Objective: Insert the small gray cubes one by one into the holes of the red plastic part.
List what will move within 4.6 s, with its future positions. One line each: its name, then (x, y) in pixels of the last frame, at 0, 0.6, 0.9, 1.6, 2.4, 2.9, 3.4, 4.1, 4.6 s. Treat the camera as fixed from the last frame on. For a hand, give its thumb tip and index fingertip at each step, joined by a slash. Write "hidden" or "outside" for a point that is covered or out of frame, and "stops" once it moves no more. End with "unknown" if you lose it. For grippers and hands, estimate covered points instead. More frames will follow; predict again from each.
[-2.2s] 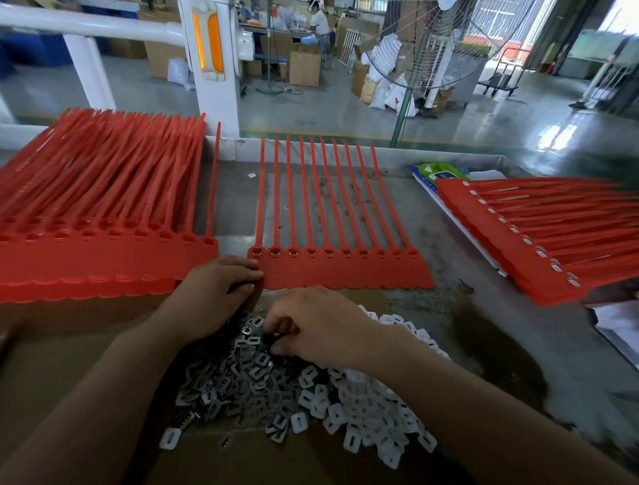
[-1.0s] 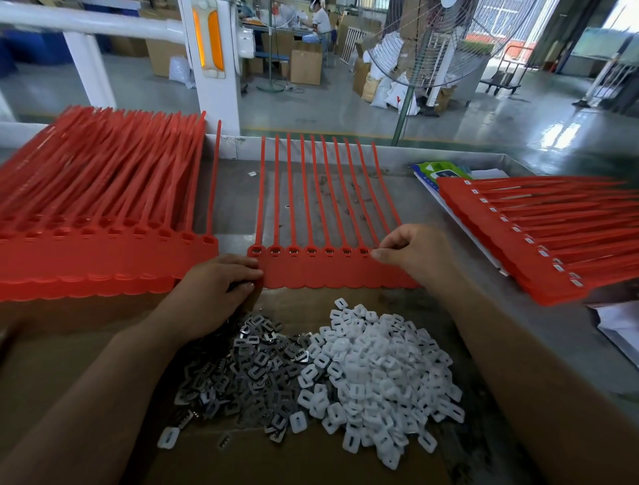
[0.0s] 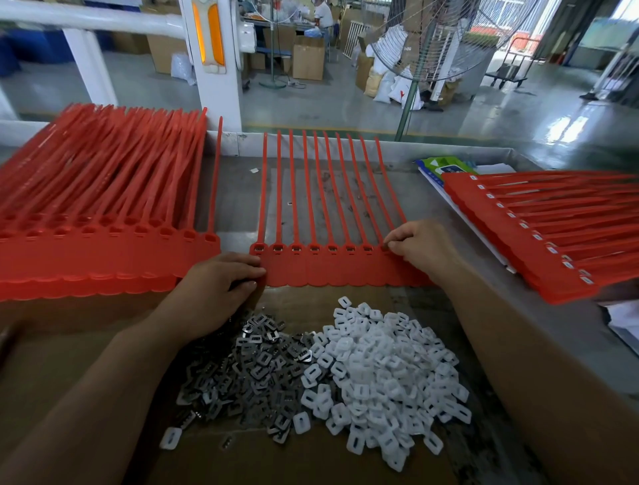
small gray metal insert: hidden hidden hidden hidden (295, 332) (385, 247) (401, 245) stops
right hand: (388, 241)/(380, 241) (384, 246)/(383, 238) (386, 244)/(381, 238) (317, 291)/(310, 285) (289, 330)/(283, 328) (385, 244)/(375, 245) (404, 239)/(397, 245) (399, 244)/(402, 240) (403, 239)/(401, 239)

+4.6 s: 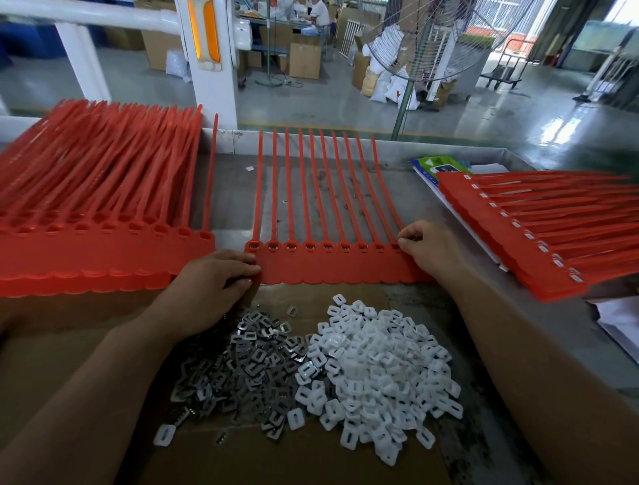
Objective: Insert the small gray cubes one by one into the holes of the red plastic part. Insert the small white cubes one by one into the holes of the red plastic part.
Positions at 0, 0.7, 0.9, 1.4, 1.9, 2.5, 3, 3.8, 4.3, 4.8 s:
small gray metal insert: (292, 311) (288, 312) (289, 314) (291, 314) (400, 234) (411, 244) stops
small white plastic insert: (339, 299) (339, 299) (339, 299) (339, 299) (339, 299) (339, 299) (339, 299) (339, 299) (333, 306) (304, 275)
right hand: (397, 238)/(395, 237) (287, 309)/(275, 303) (288, 314)/(283, 310) (292, 309)/(289, 309) (401, 231)/(392, 229) (413, 242)/(406, 244) (410, 248)/(408, 239) (366, 250)/(367, 256) (326, 299)/(335, 303) (315, 284)/(325, 290)

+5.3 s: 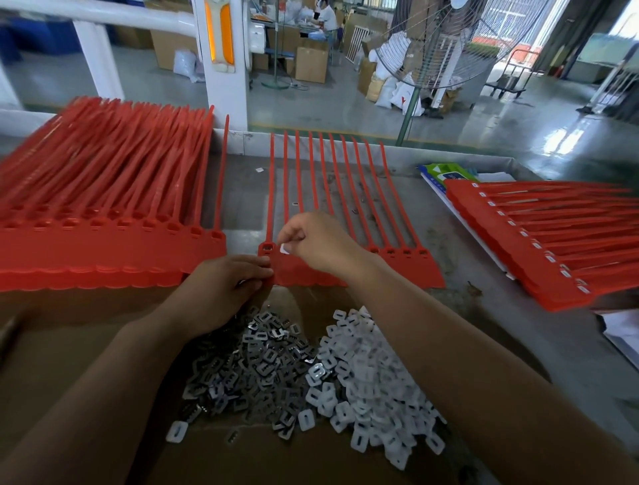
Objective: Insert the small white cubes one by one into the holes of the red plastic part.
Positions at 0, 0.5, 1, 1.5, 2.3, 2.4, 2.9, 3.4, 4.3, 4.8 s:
small white plastic insert: (286, 248) (267, 246) stops
small white plastic insert: hidden hidden hidden hidden (338, 315) (338, 315) (338, 317) (334, 292) (286, 243) (286, 245)
right hand: (281, 244)/(274, 241) (264, 240)/(260, 240) (266, 236)/(262, 236) (267, 232)/(273, 229) (292, 253)/(294, 256) (309, 269)/(306, 271) (327, 308)/(331, 303) (328, 286)/(332, 292) (286, 235)/(281, 237) (282, 238)/(279, 240)

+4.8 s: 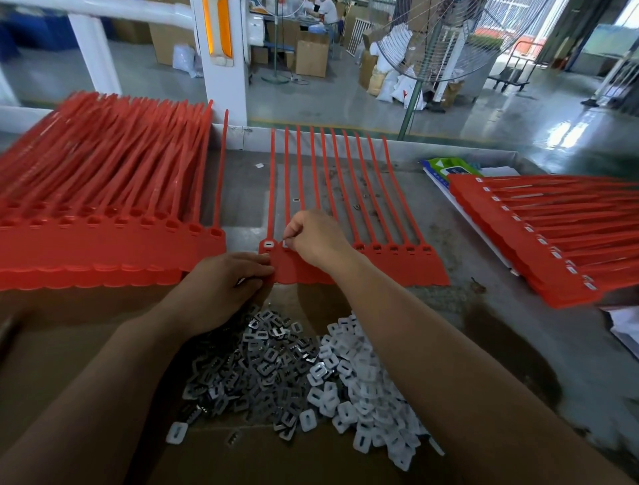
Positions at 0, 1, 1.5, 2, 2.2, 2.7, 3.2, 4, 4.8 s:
small white plastic insert: hidden hidden (367, 310) (367, 310) (367, 312) (359, 278) (332, 247) (304, 245) (305, 246)
right hand: (283, 235)/(280, 238) (288, 233)/(287, 233) (325, 263)/(326, 257) (360, 314)/(356, 310) (359, 310)/(360, 308) (352, 269)/(355, 275) (326, 248)/(323, 245) (305, 237)/(300, 243) (306, 235)/(306, 237)

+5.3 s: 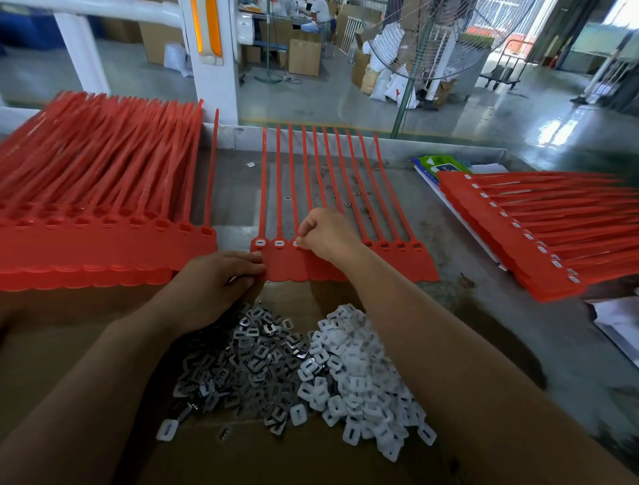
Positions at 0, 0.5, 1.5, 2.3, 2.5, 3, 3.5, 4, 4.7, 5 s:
small white plastic insert: hidden (345, 309) (339, 294) (327, 240) (318, 237) (314, 242) stops
right hand: (297, 235)/(294, 238) (323, 271)/(324, 271) (328, 282)/(333, 287) (324, 234)/(318, 232) (318, 230)/(313, 229) (311, 237)/(307, 238) (314, 235)/(313, 235) (316, 232)/(313, 238) (341, 294)/(334, 285) (352, 317)/(344, 313)

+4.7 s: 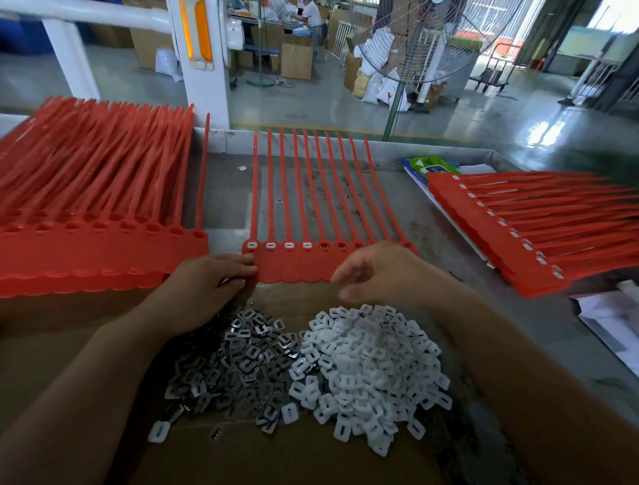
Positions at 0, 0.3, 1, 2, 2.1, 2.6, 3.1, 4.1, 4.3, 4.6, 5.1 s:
small white plastic insert: (353, 314) (349, 315) (351, 289) (323, 244) stops
right hand: (331, 294)/(324, 286) (343, 318)/(335, 314) (348, 289)/(348, 287) (321, 240)/(317, 237) (320, 241)/(316, 238) (319, 242)/(316, 240) (317, 243)/(325, 232) (333, 248)/(333, 247) (345, 285)/(348, 283) (352, 310)/(352, 304) (350, 304)/(355, 303)

